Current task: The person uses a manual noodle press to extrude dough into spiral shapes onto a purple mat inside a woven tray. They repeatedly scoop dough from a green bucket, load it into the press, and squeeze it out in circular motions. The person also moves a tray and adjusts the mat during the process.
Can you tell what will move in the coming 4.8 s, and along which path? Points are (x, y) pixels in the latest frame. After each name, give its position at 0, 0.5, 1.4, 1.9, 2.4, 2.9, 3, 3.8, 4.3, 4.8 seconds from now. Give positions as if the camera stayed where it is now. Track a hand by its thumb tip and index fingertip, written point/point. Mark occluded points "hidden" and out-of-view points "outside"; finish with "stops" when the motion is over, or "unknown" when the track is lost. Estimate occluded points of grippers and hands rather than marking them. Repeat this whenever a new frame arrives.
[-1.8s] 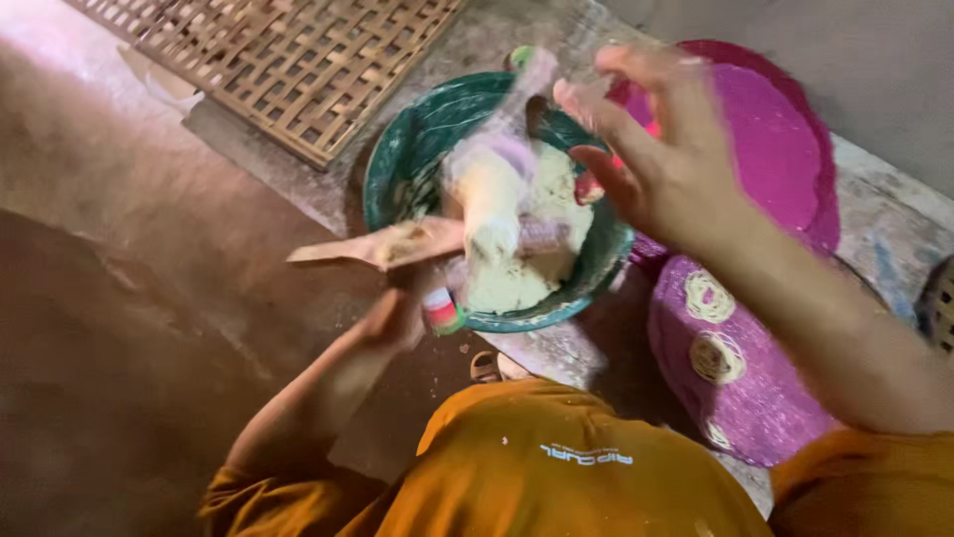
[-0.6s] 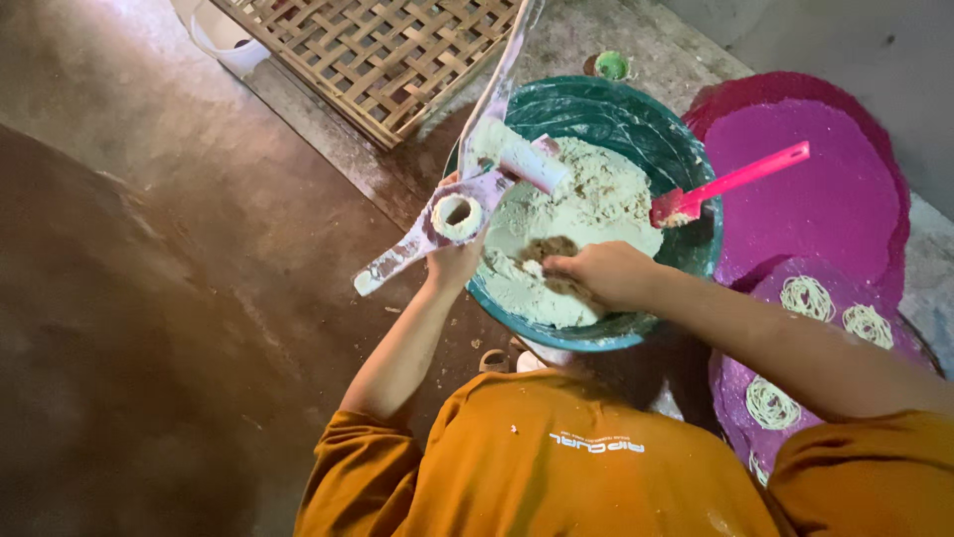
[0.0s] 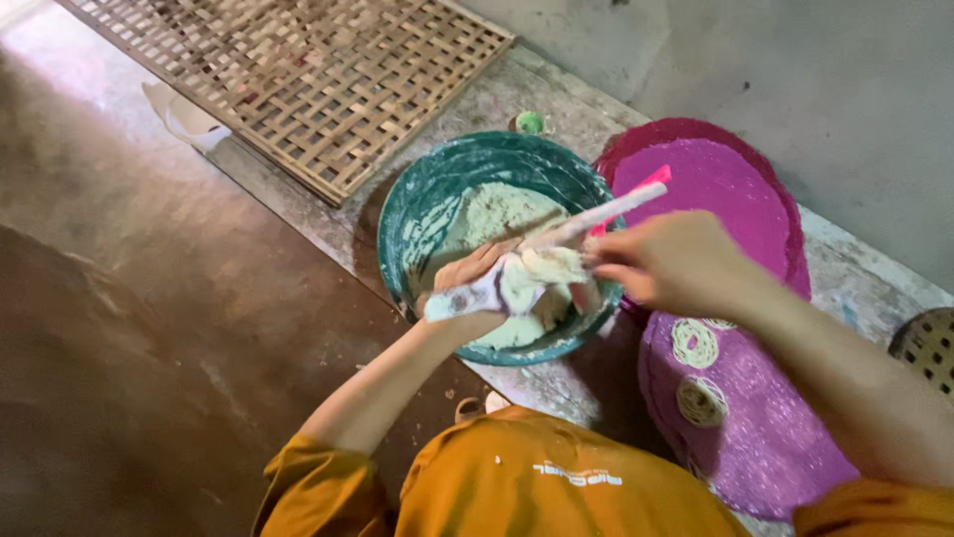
wooden noodle press: (507, 280) (464, 284) (446, 289) (460, 282) (416, 235) (401, 214) (378, 198) (672, 452) (855, 442) (789, 436)
flat wooden dough stick: (569, 264) (539, 295) (504, 300) (491, 279) (474, 286) (466, 282) (483, 272) (497, 282) stops
left hand: (530, 291)/(517, 244) (495, 302)/(486, 259) (478, 292)/(472, 264) (486, 298)/(486, 260) (418, 231)/(389, 189) (424, 242)/(354, 179) (402, 214)/(383, 176) (647, 465)/(651, 410) (755, 456)/(832, 399) (710, 324)/(739, 314)
right hand: (604, 278)/(594, 267) (634, 319)/(602, 297) (579, 325)/(566, 314) (523, 305)/(508, 285) (510, 314)/(493, 278) (521, 311)/(502, 281) (527, 304)/(509, 279) (735, 534)/(769, 502) outside/(810, 484) (867, 497)/(793, 518)

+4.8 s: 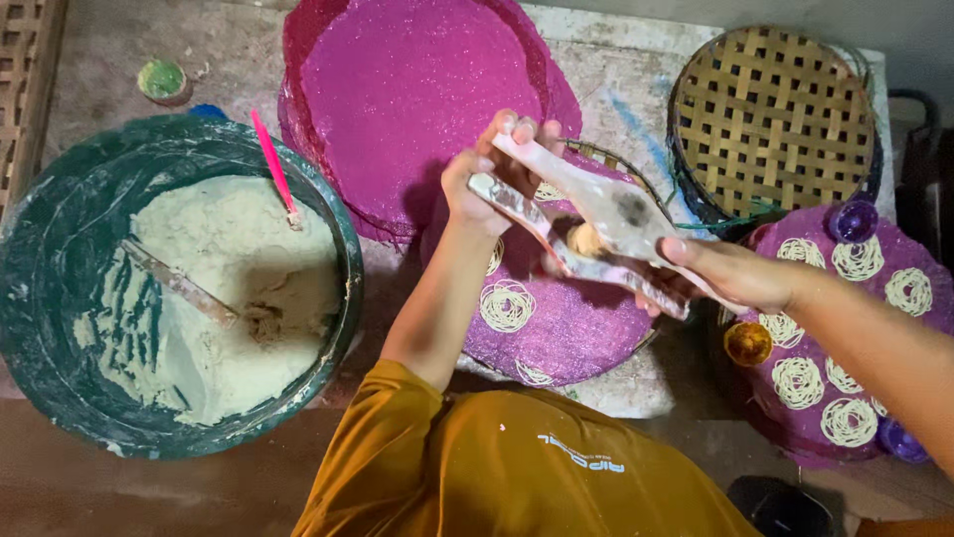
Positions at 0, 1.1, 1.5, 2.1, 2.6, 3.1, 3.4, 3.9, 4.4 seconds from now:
wooden noodle press: (599, 227) (580, 194) (584, 184) (624, 234) (626, 195) (627, 176) (626, 173) (664, 188) (593, 245)
left hand: (486, 163)/(507, 136) (473, 110)/(508, 109) (506, 193)/(501, 173) (520, 110)/(568, 115) (521, 95)/(541, 112) (534, 74)/(554, 87) (562, 135)/(579, 150) (554, 207)/(562, 154) (491, 145)/(520, 177)
right hand: (674, 242)/(638, 285) (634, 229)/(630, 268) (631, 224)/(622, 255) (683, 255)/(647, 298) (663, 225)/(671, 276) (671, 214)/(675, 255) (671, 218)/(664, 257) (700, 236)/(674, 278) (645, 272)/(650, 316)

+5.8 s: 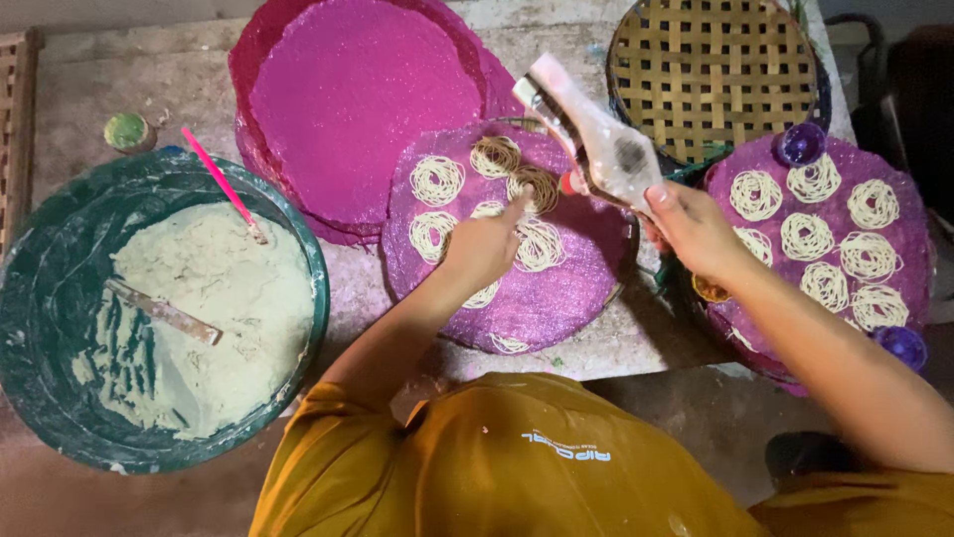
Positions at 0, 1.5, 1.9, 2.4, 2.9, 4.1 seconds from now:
wooden noodle press: (608, 155) (570, 241) (563, 231) (653, 232) (691, 197) (276, 265)
left hand: (508, 238)/(523, 188) (460, 173)/(482, 196) (498, 209)/(536, 229) (477, 318)/(474, 268) (85, 475)/(97, 432) (273, 363)/(213, 355)
right hand: (652, 188)/(640, 218) (620, 260)/(628, 263) (617, 260)/(623, 279) (683, 289)/(637, 291) (685, 264)/(622, 250) (379, 243)/(404, 322)

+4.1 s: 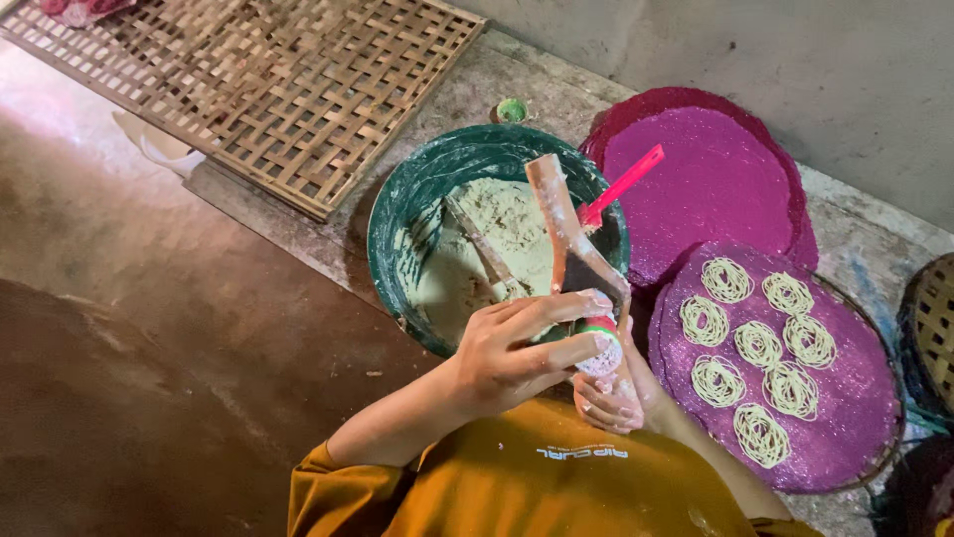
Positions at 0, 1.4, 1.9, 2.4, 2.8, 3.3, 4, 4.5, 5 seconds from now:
wooden noodle press: (589, 291) (538, 296) (533, 302) (529, 301) (529, 298) (534, 294) (506, 461) (489, 360) (516, 314)
left hand: (584, 367)/(597, 340) (532, 371)/(534, 371) (530, 363)/(506, 343) (520, 359)/(504, 339) (516, 362)/(499, 357) (510, 358)/(472, 372) (511, 424)/(533, 405) (388, 377)/(415, 355) (493, 368)/(508, 361)
right hand: (634, 319)/(615, 395) (588, 317)/(575, 385) (585, 318)/(570, 378) (580, 318)/(564, 377) (579, 315)/(561, 375) (593, 303)/(557, 360) (578, 454)/(572, 404) (618, 343)/(630, 312) (605, 319)/(585, 324)

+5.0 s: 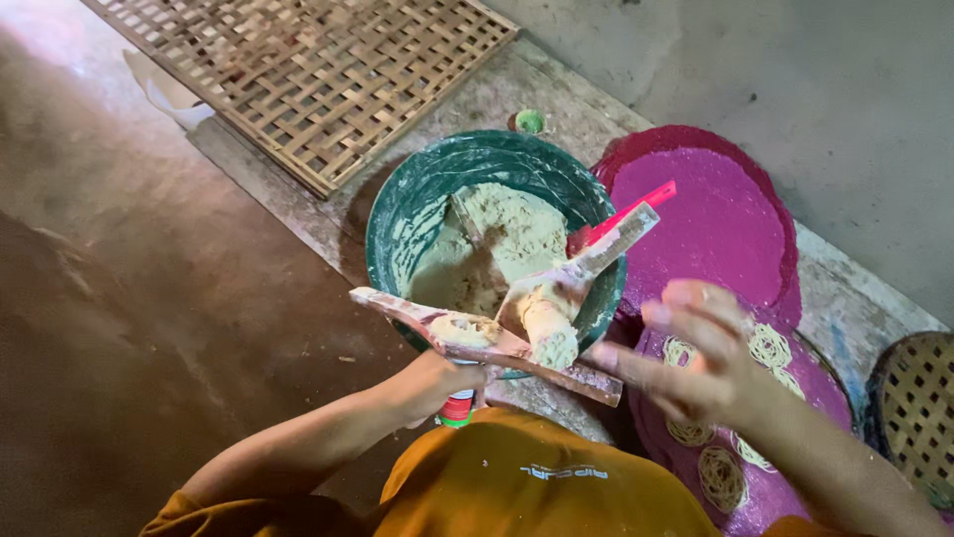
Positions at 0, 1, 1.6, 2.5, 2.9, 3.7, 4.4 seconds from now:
wooden noodle press: (514, 328) (493, 336) (368, 314) (377, 255) (371, 258) (427, 267) (402, 256)
flat wooden dough stick: (468, 227) (468, 227) (468, 227) (470, 199) (448, 249) (499, 273) (477, 261)
left hand: (483, 378)/(499, 374) (474, 377)/(484, 382) (387, 355)/(395, 348) (403, 269)/(400, 263) (399, 264)/(392, 256) (460, 275)/(434, 227) (433, 264)/(408, 225)
right hand: (610, 351)/(591, 355) (633, 312)/(561, 323) (637, 351)/(626, 320) (511, 216)/(509, 204) (483, 259)/(491, 256) (561, 279)/(538, 265) (556, 284)/(522, 246)

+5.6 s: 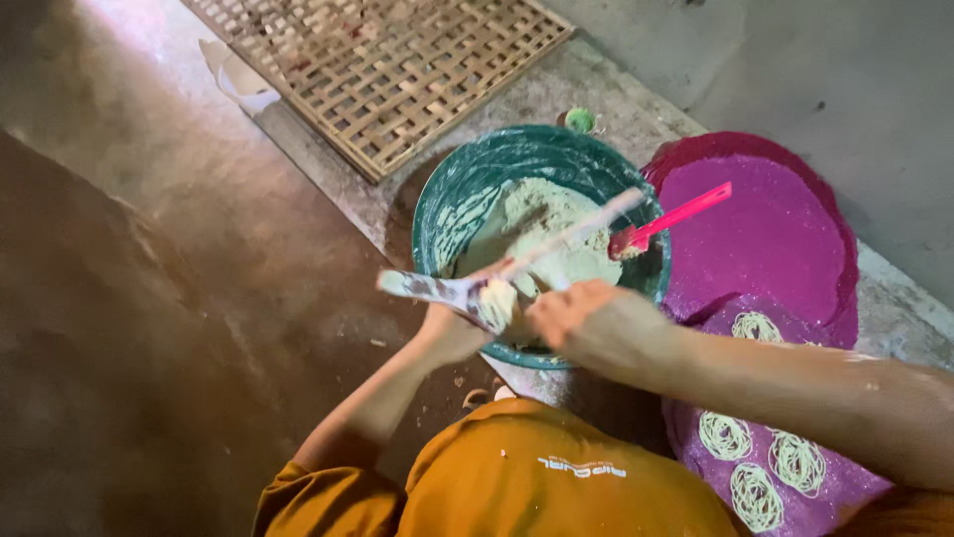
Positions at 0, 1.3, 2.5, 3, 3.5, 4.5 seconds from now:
wooden noodle press: (489, 292) (478, 220) outside (876, 525) outside outside
flat wooden dough stick: (525, 306) (538, 288) (579, 288) stops
woven tray with purple mat and noodle spirals: (775, 421) (775, 421) (775, 421) (775, 421) (741, 426) (789, 450)
left hand: (511, 313)/(513, 267) (492, 240)/(473, 189) outside (726, 446)/(746, 376) (629, 365)/(643, 336) (758, 407)/(796, 398)
right hand: (561, 329)/(556, 314) (554, 287)/(553, 256) outside outside outside outside

